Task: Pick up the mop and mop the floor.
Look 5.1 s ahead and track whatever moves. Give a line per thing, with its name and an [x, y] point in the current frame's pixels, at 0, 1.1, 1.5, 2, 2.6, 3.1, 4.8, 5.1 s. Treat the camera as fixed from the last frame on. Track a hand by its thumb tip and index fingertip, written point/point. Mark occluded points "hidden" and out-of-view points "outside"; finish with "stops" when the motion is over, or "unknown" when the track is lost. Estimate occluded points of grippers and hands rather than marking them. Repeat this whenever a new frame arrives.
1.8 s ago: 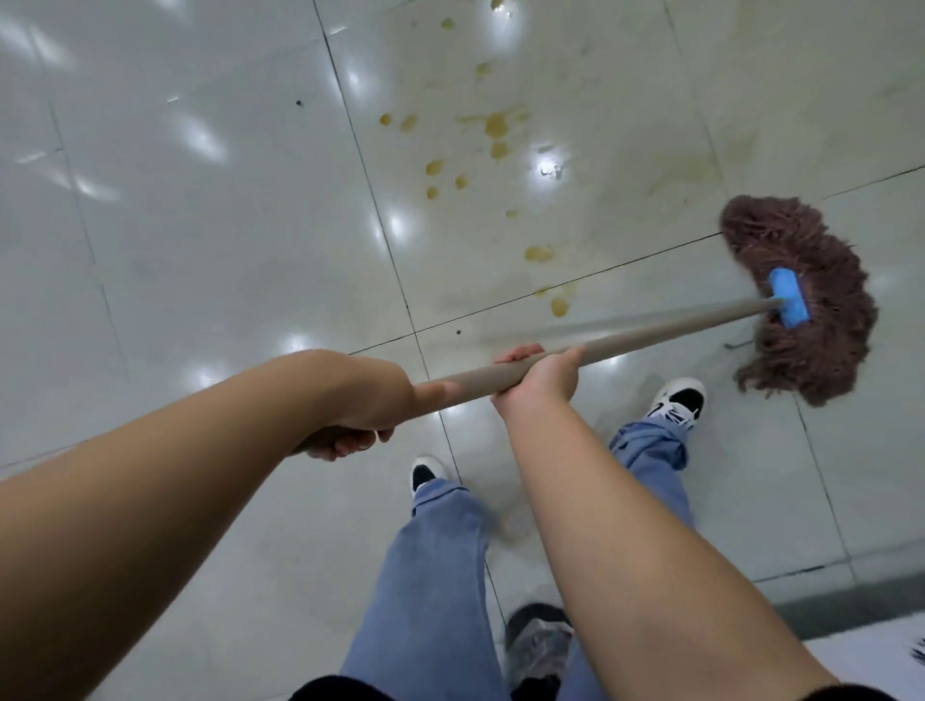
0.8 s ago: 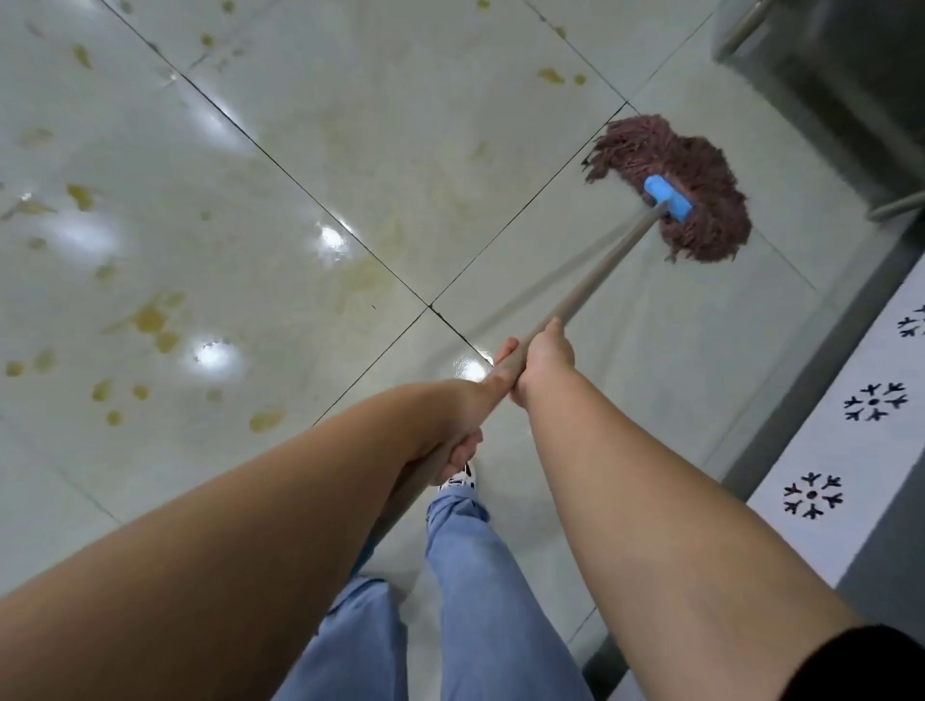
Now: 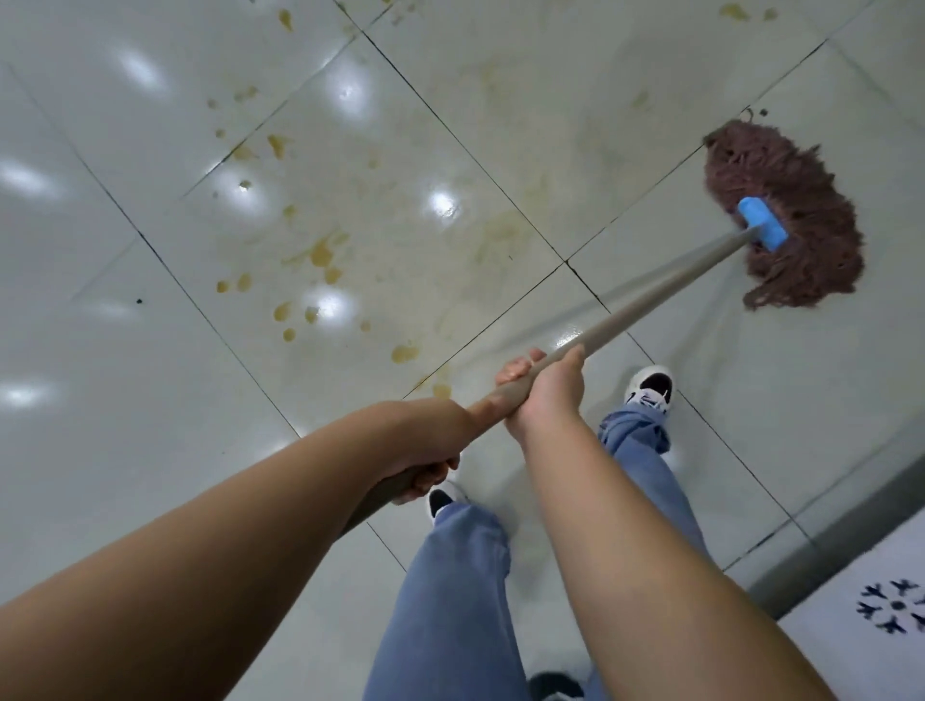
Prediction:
string mop with blue grip: [597, 335] hidden hidden hidden hidden hidden hidden outside

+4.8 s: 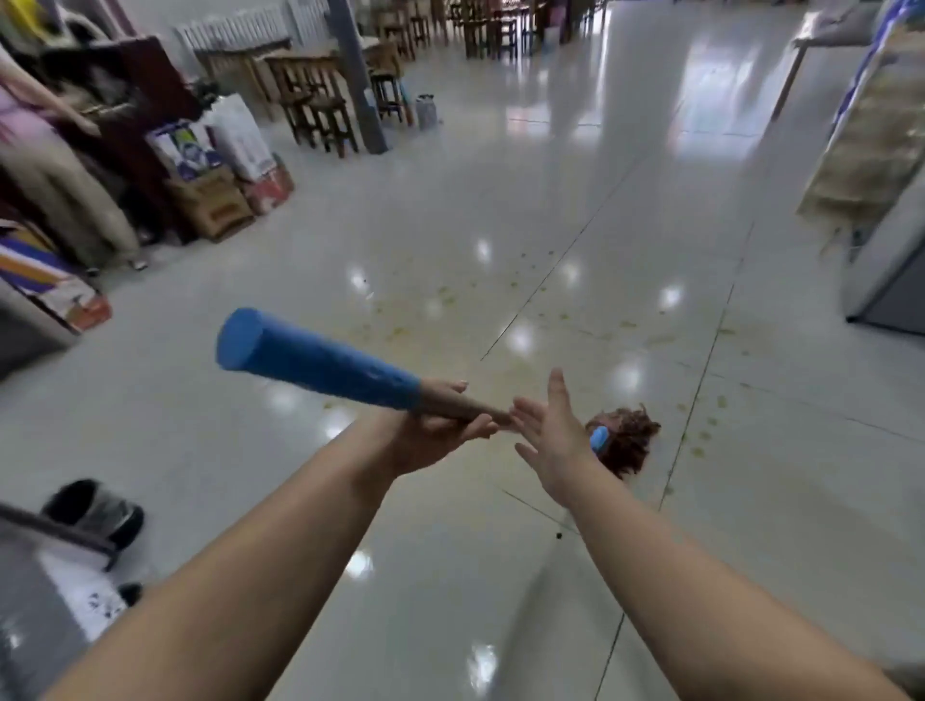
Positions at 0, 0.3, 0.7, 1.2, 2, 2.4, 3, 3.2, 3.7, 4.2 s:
string mop with blue grip: [509, 421] [479, 540] [477, 586] [479, 594] [439, 683] [498, 581] [679, 403] [675, 408] [512, 532] [510, 531]
left hand: [478, 407]/[484, 390] [412, 577]/[426, 609] [381, 696]/outside outside outside [407, 650]/outside [666, 408]/[664, 427] [661, 413]/[658, 432] [442, 587]/[415, 645] [442, 595]/[419, 648]
right hand: [547, 369]/[505, 399] [498, 499]/[457, 530] [454, 552]/[447, 592] [456, 575]/[450, 606] [433, 682]/outside [485, 586]/[462, 602] [679, 402]/[670, 407] [673, 406]/[660, 416] [507, 539]/[472, 558] [503, 542]/[481, 562]

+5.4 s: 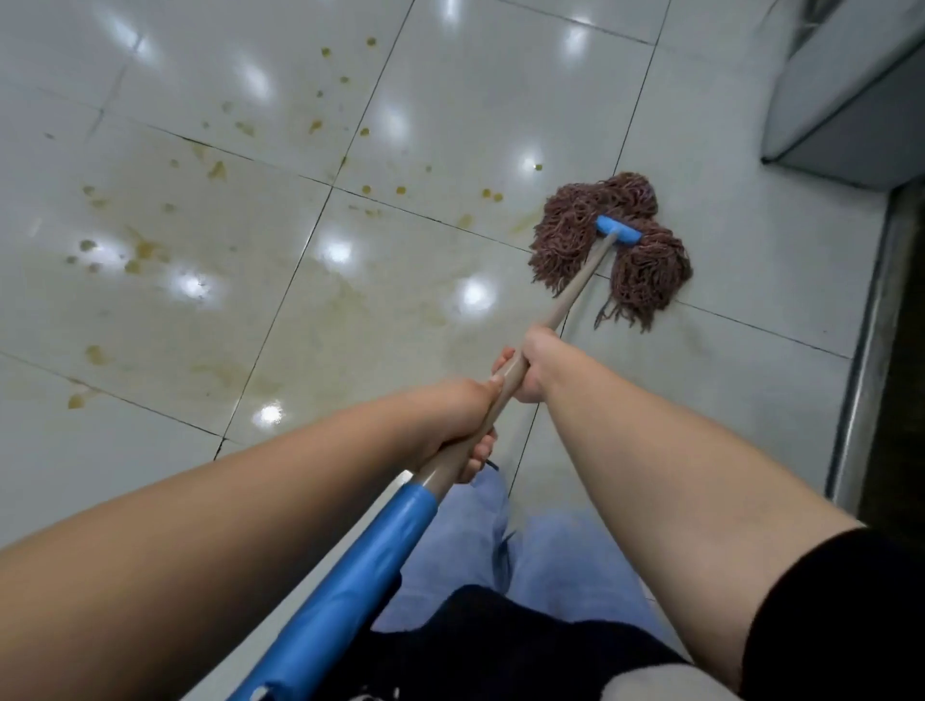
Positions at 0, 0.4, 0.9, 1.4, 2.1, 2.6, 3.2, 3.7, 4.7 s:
string mop with blue grip: [552, 318] [594, 211] [679, 151] [533, 396] [314, 604] [323, 339] [411, 70] outside outside
left hand: [507, 373]/[492, 435] [564, 242]/[557, 291] [678, 156]/[695, 191] [490, 479]/[489, 544] outside [77, 80]/[20, 169] unknown
right hand: [524, 331]/[512, 349] [560, 235]/[552, 248] [651, 163]/[633, 186] [503, 397]/[518, 431] [275, 535]/[347, 571] [238, 374]/[286, 342] [308, 32]/[314, 52] outside outside

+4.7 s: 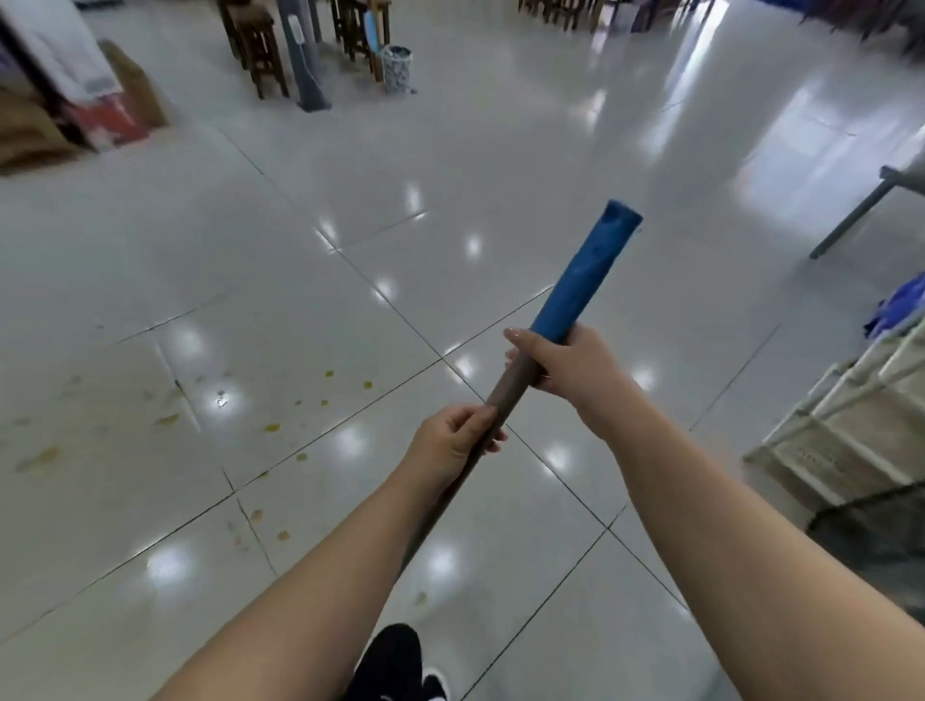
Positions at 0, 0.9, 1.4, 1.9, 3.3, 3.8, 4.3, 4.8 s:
string mop with blue grip: [438, 506] [441, 340] [437, 313] [557, 356] [658, 354] [627, 309] [675, 244] [679, 278]
left hand: [491, 406]/[503, 423] [404, 319]/[392, 339] [387, 331]/[380, 354] [560, 358]/[573, 341] [699, 298]/[711, 292] [667, 257]/[672, 258] [700, 185]/[703, 176] [717, 221]/[718, 206]
right hand: [501, 326]/[519, 329] [471, 135]/[455, 182] [441, 156]/[445, 207] [543, 312]/[567, 304] [647, 408]/[651, 382] [617, 360]/[620, 339] [673, 272]/[674, 260] [674, 309]/[682, 291]

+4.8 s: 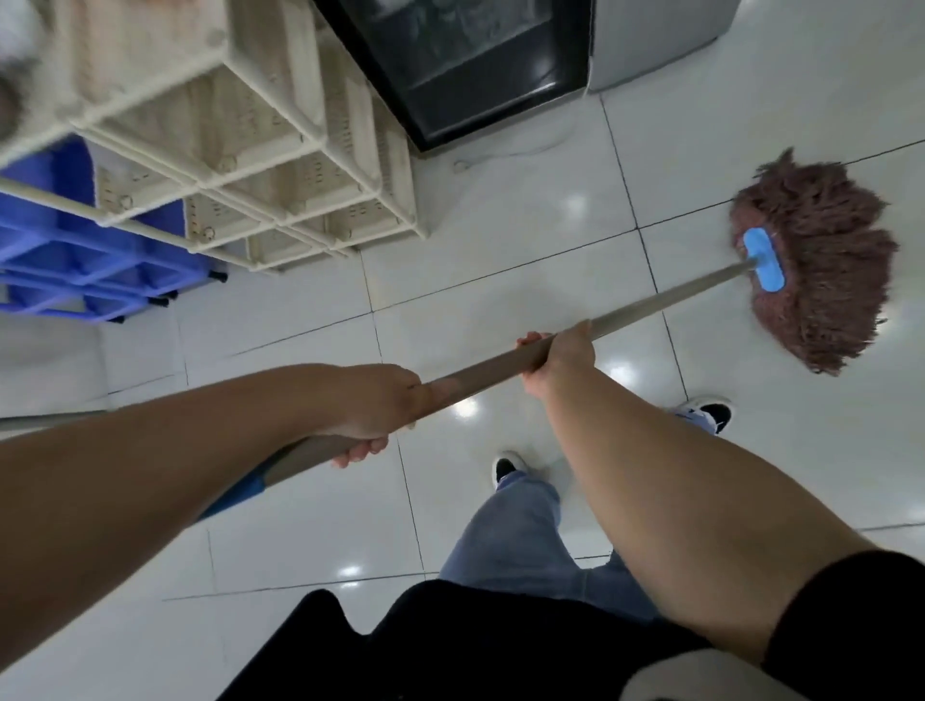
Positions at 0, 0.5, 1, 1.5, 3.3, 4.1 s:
string mop with blue grip: [596, 328] outside outside outside outside outside
left hand: [450, 389]/[407, 427] outside outside outside outside outside
right hand: [576, 314]/[544, 332] outside outside outside outside outside

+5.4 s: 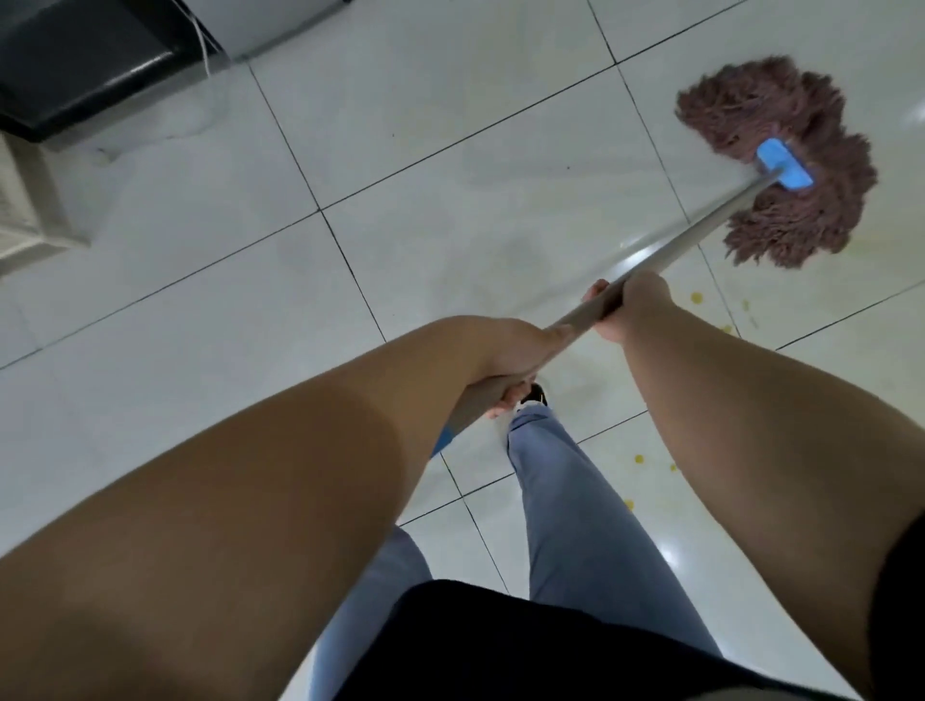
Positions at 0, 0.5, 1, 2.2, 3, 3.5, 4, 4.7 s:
string mop with blue grip: [636, 276] [56, 534] [19, 482] [624, 349] [543, 381] outside outside outside
left hand: [573, 325]/[528, 371] outside outside [570, 390]/[481, 433] [431, 430]/[361, 469] outside outside outside
right hand: [618, 280]/[608, 275] [107, 484]/[42, 514] [89, 428]/[29, 447] [596, 320]/[561, 342] [526, 356]/[476, 374] outside outside outside

